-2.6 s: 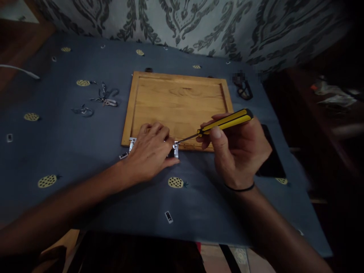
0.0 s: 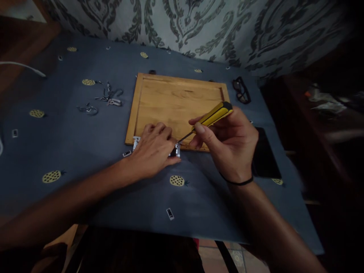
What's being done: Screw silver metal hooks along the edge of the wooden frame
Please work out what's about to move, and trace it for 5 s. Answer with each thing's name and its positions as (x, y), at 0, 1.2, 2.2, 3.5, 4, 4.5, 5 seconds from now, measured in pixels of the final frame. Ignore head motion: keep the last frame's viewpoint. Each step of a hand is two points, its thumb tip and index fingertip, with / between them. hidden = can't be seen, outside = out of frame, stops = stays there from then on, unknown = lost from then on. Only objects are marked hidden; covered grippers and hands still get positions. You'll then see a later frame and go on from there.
yellow and black screwdriver: (208, 120) (212, 122) (222, 124) (181, 123) stops
right hand: (191, 126)/(207, 126) (201, 128)/(203, 114) (209, 126)/(208, 116) (186, 131)/(183, 127) (179, 145)/(176, 141) stops

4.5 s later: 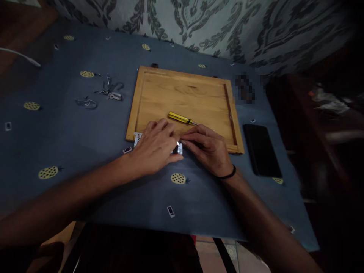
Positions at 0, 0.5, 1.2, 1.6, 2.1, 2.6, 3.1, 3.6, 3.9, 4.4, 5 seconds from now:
right hand: (181, 142)/(178, 140) (181, 141)/(177, 140) (180, 143)/(177, 141) (181, 143)/(178, 139) (181, 142)/(177, 140) (181, 142)/(177, 139) (181, 142)/(178, 140) (180, 142)/(178, 139) (181, 142)/(178, 139) (187, 138)/(184, 132) (185, 119)/(185, 117)

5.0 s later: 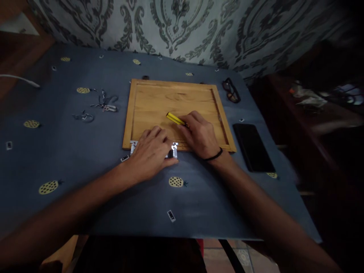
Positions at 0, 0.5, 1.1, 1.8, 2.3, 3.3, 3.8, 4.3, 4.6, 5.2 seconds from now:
yellow and black screwdriver: (180, 122) (211, 119) (208, 121) (201, 122) (201, 122) (213, 121) (210, 123) (205, 126) (206, 128) (215, 125)
right hand: (177, 125)/(177, 122) (201, 124)/(206, 124) (198, 128)/(204, 128) (193, 129)/(190, 116) (189, 133)/(191, 122) (200, 125)/(211, 126) (194, 128)/(206, 129) (189, 134)/(190, 131) (186, 136)/(193, 131) (199, 128)/(205, 129)

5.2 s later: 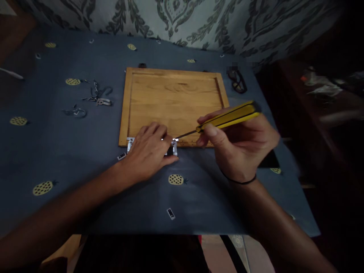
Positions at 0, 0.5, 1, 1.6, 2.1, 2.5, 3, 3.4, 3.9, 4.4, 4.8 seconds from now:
yellow and black screwdriver: (222, 121) (215, 122) (207, 121) (223, 121) (214, 123) (211, 124) (213, 127) (218, 124) (211, 125) (209, 129) (218, 125)
right hand: (202, 125)/(210, 126) (195, 127)/(203, 126) (193, 130)/(193, 119) (203, 122)/(211, 125) (194, 127)/(203, 127) (190, 133)/(200, 120) (188, 136)/(202, 129) (192, 133)/(206, 129) (186, 137)/(199, 125) (183, 138)/(199, 136) (188, 133)/(207, 134)

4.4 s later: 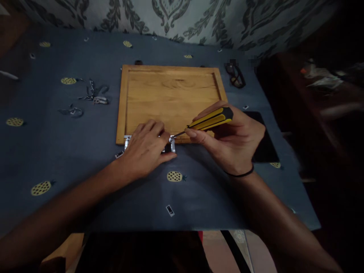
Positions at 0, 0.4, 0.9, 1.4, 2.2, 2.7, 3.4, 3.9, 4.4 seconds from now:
yellow and black screwdriver: (205, 123) (213, 119) (207, 120) (211, 122) (211, 120) (207, 120) (207, 123) (226, 120) (214, 123)
right hand: (179, 133)/(194, 130) (184, 128)/(202, 129) (179, 131)/(196, 128) (181, 129)/(203, 132) (179, 129)/(201, 130) (180, 133)/(196, 126) (195, 128)/(191, 120) (203, 119)/(208, 120) (196, 120)/(201, 126)

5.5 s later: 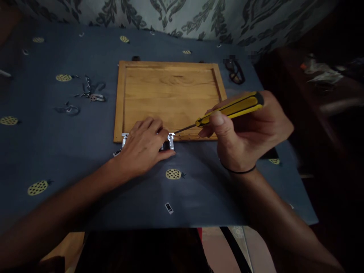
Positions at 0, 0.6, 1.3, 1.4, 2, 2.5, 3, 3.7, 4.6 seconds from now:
yellow and black screwdriver: (224, 112) (208, 117) (206, 117) (207, 115) (220, 112) (213, 117) (208, 117) (218, 119) (209, 123)
right hand: (206, 113)/(213, 121) (189, 121)/(205, 124) (182, 126)/(194, 123) (184, 119)/(197, 118) (210, 109)/(207, 113) (199, 116)/(199, 121) (199, 123)/(196, 109) (206, 119)/(209, 123) (194, 126)/(201, 122)

